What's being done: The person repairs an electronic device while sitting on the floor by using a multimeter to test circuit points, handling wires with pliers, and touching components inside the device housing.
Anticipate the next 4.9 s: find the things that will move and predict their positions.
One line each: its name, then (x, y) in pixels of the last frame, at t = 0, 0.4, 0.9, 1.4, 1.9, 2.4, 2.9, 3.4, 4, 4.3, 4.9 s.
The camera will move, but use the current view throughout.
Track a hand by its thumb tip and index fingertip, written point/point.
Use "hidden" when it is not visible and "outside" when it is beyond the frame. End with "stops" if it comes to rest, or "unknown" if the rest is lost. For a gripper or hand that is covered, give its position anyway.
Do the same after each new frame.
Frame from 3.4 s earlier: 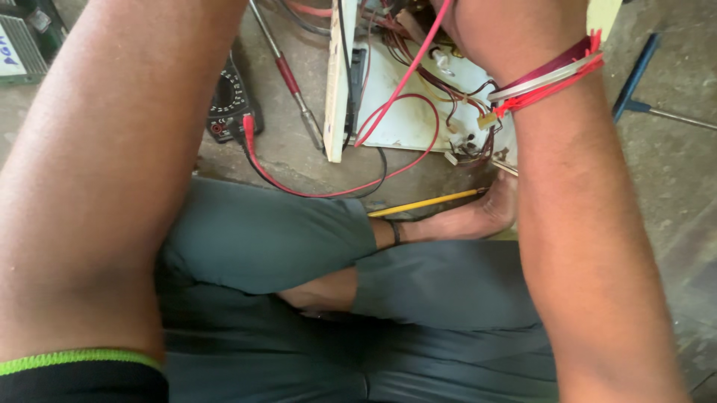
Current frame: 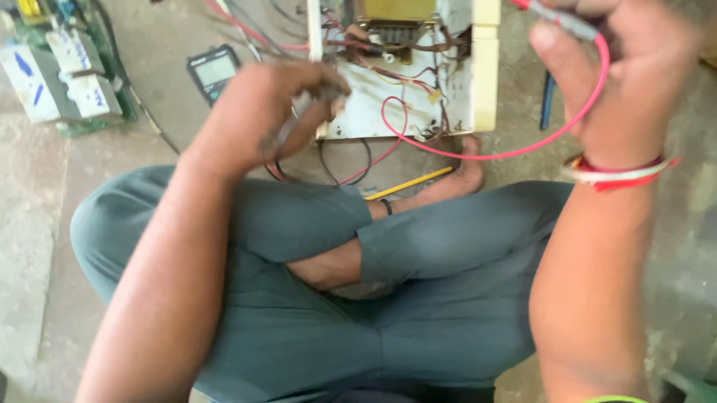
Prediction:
red multimeter probe with lead: (557, 17) (590, 71) outside (664, 105) (585, 19) (518, 81) (517, 84) (518, 82) (522, 80) (523, 77) (535, 77)
black multimeter probe with lead: (305, 105) (355, 178) (368, 113) (371, 154) (399, 158) (383, 150) (393, 155) (393, 154) (424, 142) (433, 80) (458, 70)
open cream inverter housing with transformer: (403, 39) (403, 39) (403, 39) (403, 39) (400, 28) (410, 28) (416, 30) (417, 33) (421, 37) (418, 38) (418, 45)
left hand: (332, 102)/(337, 86) (370, 177)/(383, 168) (380, 123)/(382, 107) (384, 153)/(388, 142) (413, 155)/(417, 140) (392, 140)/(383, 135) (389, 151)/(384, 148) (390, 151)/(384, 150) (420, 145)/(426, 134) (439, 95)/(442, 68) (459, 86)/(454, 64)
right hand: (571, 36)/(571, 25) (678, 30)/(623, 55) outside/(587, 4) outside outside (484, 29)/(489, 45) (495, 27)/(494, 35) (500, 25)/(496, 33) (501, 22)/(498, 28) (501, 25)/(497, 31) (499, 32)/(508, 35)

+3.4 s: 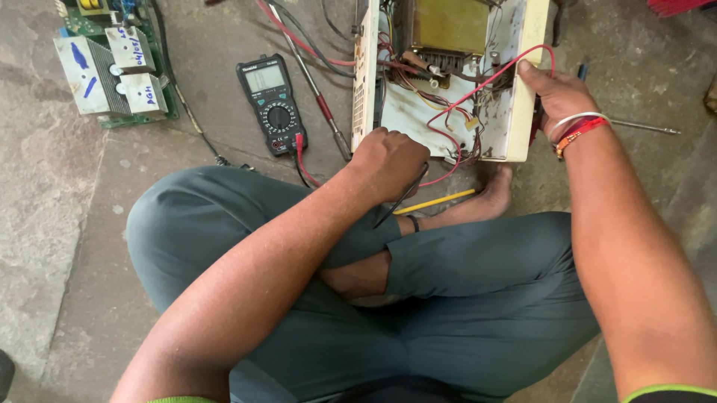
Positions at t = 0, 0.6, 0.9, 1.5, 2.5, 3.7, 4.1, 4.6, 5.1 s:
red multimeter probe with lead: (537, 118) (541, 117) (543, 114) (553, 115) (529, 61) (539, 50) (534, 50) stops
black multimeter probe with lead: (420, 175) (455, 166) (469, 110) (488, 103) (482, 105) (488, 98) stops
left hand: (418, 172)/(412, 170) (451, 169)/(456, 159) (473, 125)/(477, 101) (488, 118)/(483, 97) (482, 116)/(481, 96) (486, 114)/(485, 92) (485, 111)/(485, 89) stops
right hand: (526, 65)/(518, 71) (526, 63)/(521, 67) (528, 66)/(521, 71) (524, 72)/(531, 75) (549, 61)/(546, 51) (551, 51)/(543, 50) (552, 48)/(541, 47) (544, 47)/(537, 46) (544, 52)/(535, 45)

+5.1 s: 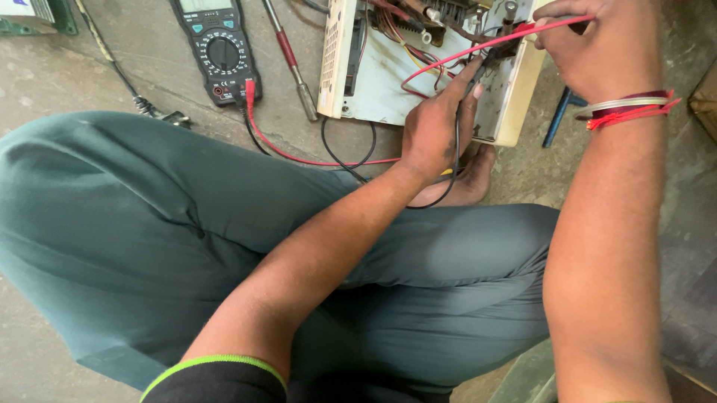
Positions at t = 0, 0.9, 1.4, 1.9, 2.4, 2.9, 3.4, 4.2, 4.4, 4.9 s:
black multimeter probe with lead: (476, 75) (476, 80) (477, 80) (482, 75) (488, 73) stops

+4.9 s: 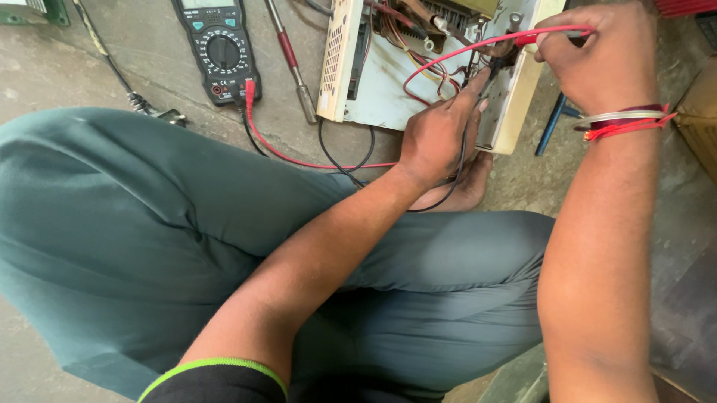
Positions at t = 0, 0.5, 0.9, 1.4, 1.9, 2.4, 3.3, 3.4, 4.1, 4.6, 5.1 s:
right hand: (559, 41)/(540, 34) (559, 35)/(546, 31) (559, 41)/(549, 30) (558, 38)/(547, 34) (557, 40)/(548, 32) (555, 39)/(545, 32) (554, 37)/(540, 34) (552, 38)/(542, 30) (542, 41)/(541, 30) (540, 37)/(536, 25) (534, 36)/(536, 23)

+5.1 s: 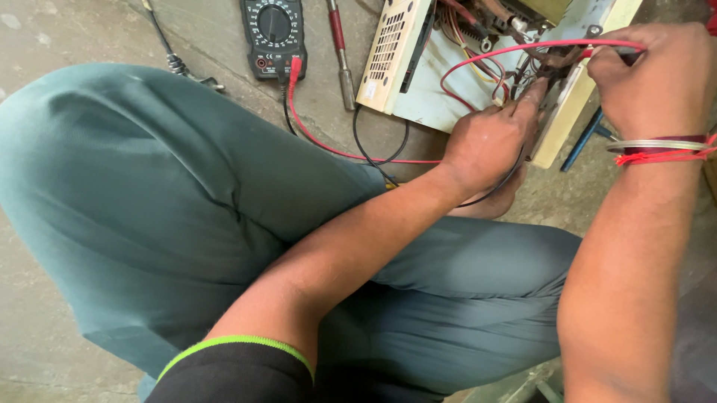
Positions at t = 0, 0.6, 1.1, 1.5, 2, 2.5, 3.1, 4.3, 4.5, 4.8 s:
red multimeter probe with lead: (594, 52) (593, 49) (594, 44) (593, 46) (592, 45) (594, 47) (598, 43) (636, 39) (622, 54) (618, 59)
right hand: (600, 60)/(605, 47) (599, 56)/(610, 48) (599, 52)/(606, 39) (591, 51)/(606, 42) (588, 53)/(605, 45) (600, 52)/(608, 42) (603, 52)/(612, 42) (636, 20)/(622, 36) (627, 18)/(615, 39) (627, 21)/(614, 37)

